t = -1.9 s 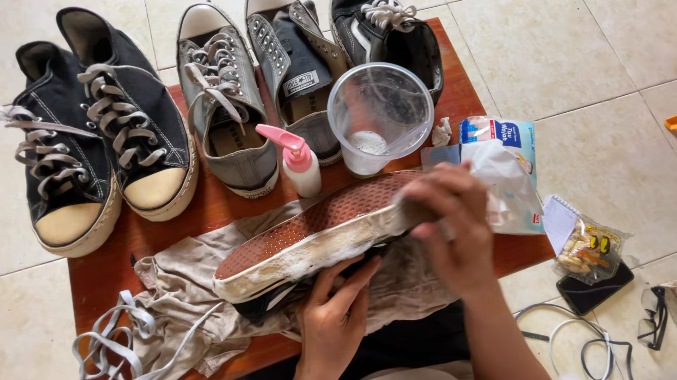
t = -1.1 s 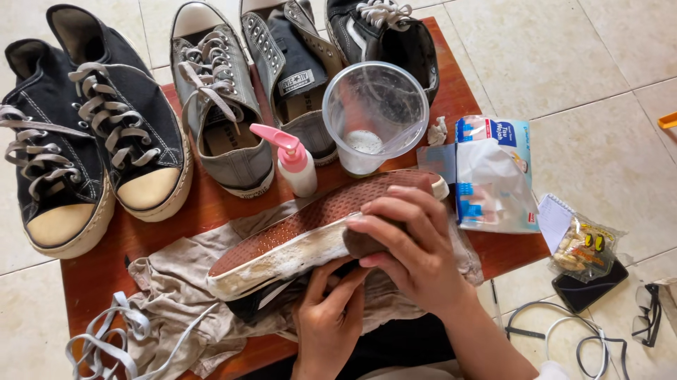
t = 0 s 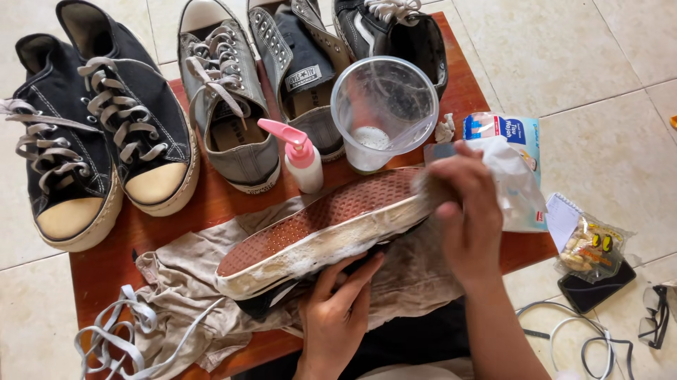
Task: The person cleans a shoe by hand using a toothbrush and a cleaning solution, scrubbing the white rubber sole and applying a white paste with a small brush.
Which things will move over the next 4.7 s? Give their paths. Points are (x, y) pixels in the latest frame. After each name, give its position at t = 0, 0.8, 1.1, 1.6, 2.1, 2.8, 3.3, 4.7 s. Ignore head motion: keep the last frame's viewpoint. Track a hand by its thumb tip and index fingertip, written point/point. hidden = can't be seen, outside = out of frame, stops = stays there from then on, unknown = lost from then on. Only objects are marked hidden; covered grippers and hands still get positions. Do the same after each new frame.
small wooden scrub brush: (441, 190) (378, 236) (432, 197) (411, 207) (411, 206) (367, 233) (391, 234) (371, 242)
right hand: (447, 209)/(433, 171) (370, 252)/(366, 217) (425, 211)/(430, 172) (401, 225)/(403, 185) (401, 222)/(406, 180) (361, 249)/(355, 213) (382, 246)/(383, 219) (368, 254)/(360, 229)

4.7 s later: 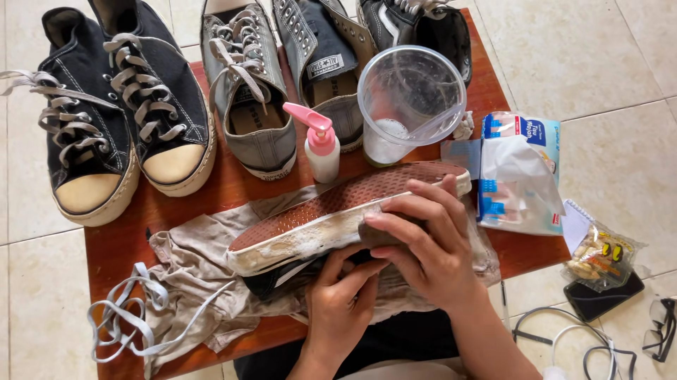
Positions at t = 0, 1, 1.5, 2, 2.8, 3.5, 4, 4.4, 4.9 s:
small wooden scrub brush: (385, 231) (388, 229) (389, 231) (367, 239) (433, 199) (345, 232) (343, 234) (368, 226) (396, 290)
left hand: (371, 269)/(388, 259) (370, 270)/(389, 258) (374, 270)/(388, 261) (367, 271)/(381, 267) (371, 273)/(389, 265) (368, 274)/(377, 273) (370, 274)/(373, 272) (372, 271)/(387, 262) (391, 315)/(362, 282)
right hand: (381, 243)/(374, 217) (381, 243)/(378, 212) (381, 245)/(379, 218) (363, 251)/(352, 223) (421, 216)/(427, 180) (336, 249)/(325, 213) (332, 251)/(320, 215) (356, 242)/(351, 202) (392, 332)/(419, 281)

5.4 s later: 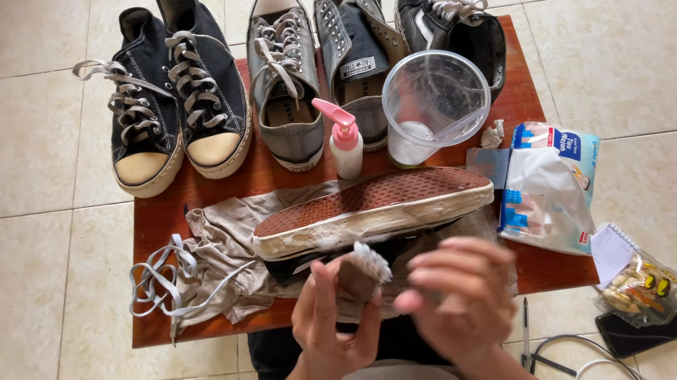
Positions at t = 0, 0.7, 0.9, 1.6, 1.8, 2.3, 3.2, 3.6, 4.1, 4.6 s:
small wooden scrub brush: (362, 277) (329, 250) (389, 246) (384, 245) (317, 248) (318, 247) (329, 243) (368, 250) stops
left hand: (375, 293)/(318, 267) (348, 265)/(327, 229) (408, 266)/(392, 227) (406, 265)/(390, 225) (342, 264)/(314, 229) (347, 262)/(317, 225) (353, 262)/(328, 221) (391, 271)/(373, 229) stops
right hand: (399, 304)/(421, 282) (432, 224)/(452, 193) (431, 224)/(450, 194) (431, 227)/(452, 195) (430, 224)/(449, 192) (430, 225)/(449, 191) (430, 228)/(448, 194) (429, 229)/(445, 195) (427, 228)/(446, 195) (422, 231)/(433, 200)

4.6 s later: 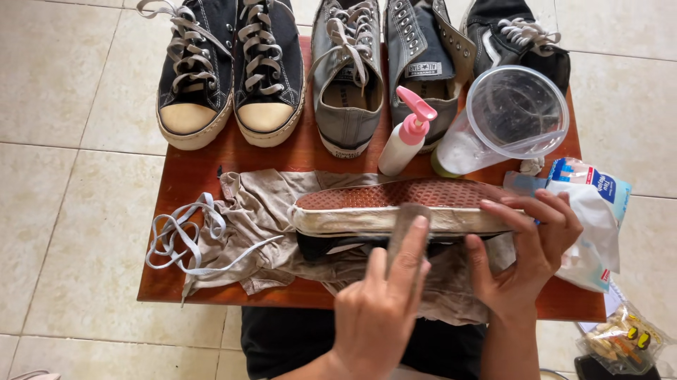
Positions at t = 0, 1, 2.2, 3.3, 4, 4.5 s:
small wooden scrub brush: (408, 246) (394, 250) (289, 239) (278, 237) (286, 241) (285, 236)
left hand: (427, 268)/(422, 225) (414, 275)/(406, 235) (308, 258)/(284, 224) (285, 251)/(265, 214) (290, 266)/(269, 225) (290, 253)/(268, 214)
right hand: (475, 234)/(489, 208) (449, 232)/(460, 211) stops

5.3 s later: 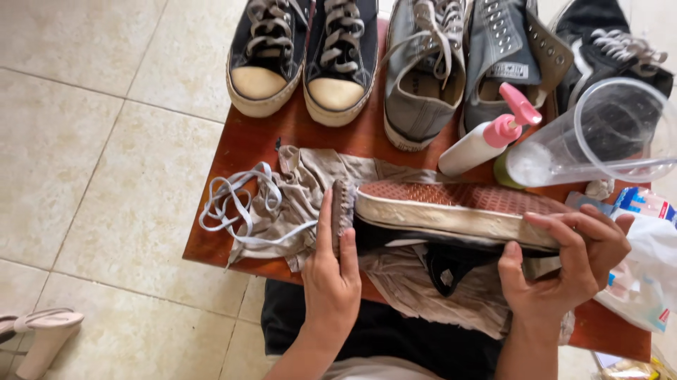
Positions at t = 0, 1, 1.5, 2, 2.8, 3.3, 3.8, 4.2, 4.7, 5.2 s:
small wooden scrub brush: (343, 220) (359, 225) (368, 222) (381, 231) (404, 239) (387, 220) (391, 219) (381, 226) (398, 250) (358, 235)
black sneaker with brown waffle sole, unlaced: (474, 223) (481, 222) (481, 222) (484, 223) (482, 223) (484, 222) (488, 224) (488, 224) (482, 222) (482, 224)
left hand: (349, 233)/(329, 192) (375, 247)/(352, 210) (379, 244)/(367, 209) (402, 256)/(390, 218) (420, 262)/(414, 224) (399, 243)/(389, 207) (410, 246)/(397, 206) (397, 249)/(385, 215) (410, 264)/(408, 240) (379, 253)/(362, 223)

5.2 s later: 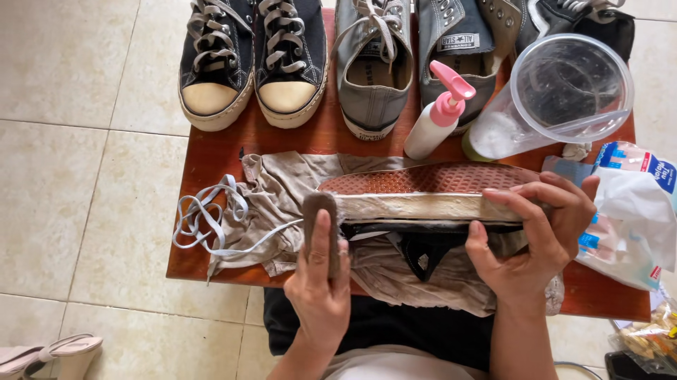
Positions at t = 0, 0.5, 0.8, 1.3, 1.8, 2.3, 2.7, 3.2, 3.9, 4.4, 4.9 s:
small wooden scrub brush: (320, 236) (352, 245) (359, 241) (410, 235) (417, 237) (432, 227) (487, 224) (447, 221) (536, 229) (591, 223) (595, 214)
black sneaker with brown waffle sole, unlaced: (443, 208) (442, 209) (443, 208) (448, 207) (449, 202) (449, 202) (444, 203) (444, 203) (444, 206) (454, 205) (456, 201)
left hand: (346, 251)/(320, 225) (374, 262)/(360, 238) (378, 254)/(366, 231) (430, 252)/(425, 218) (411, 283)/(386, 255) (389, 253)/(383, 244) (396, 245)/(396, 235) (411, 250)/(415, 235) (417, 252)/(410, 238) (442, 274)/(440, 247) (459, 264)/(466, 250)
right hand: (478, 220)/(492, 197) (480, 217)/(495, 195) (480, 217)/(494, 194) (487, 221)/(512, 209) (403, 267)/(421, 227) (419, 260)/(434, 210) (481, 240)/(501, 209) (429, 235)/(453, 213) (520, 233)/(563, 226) (571, 227)/(618, 217) (585, 224)/(618, 208)

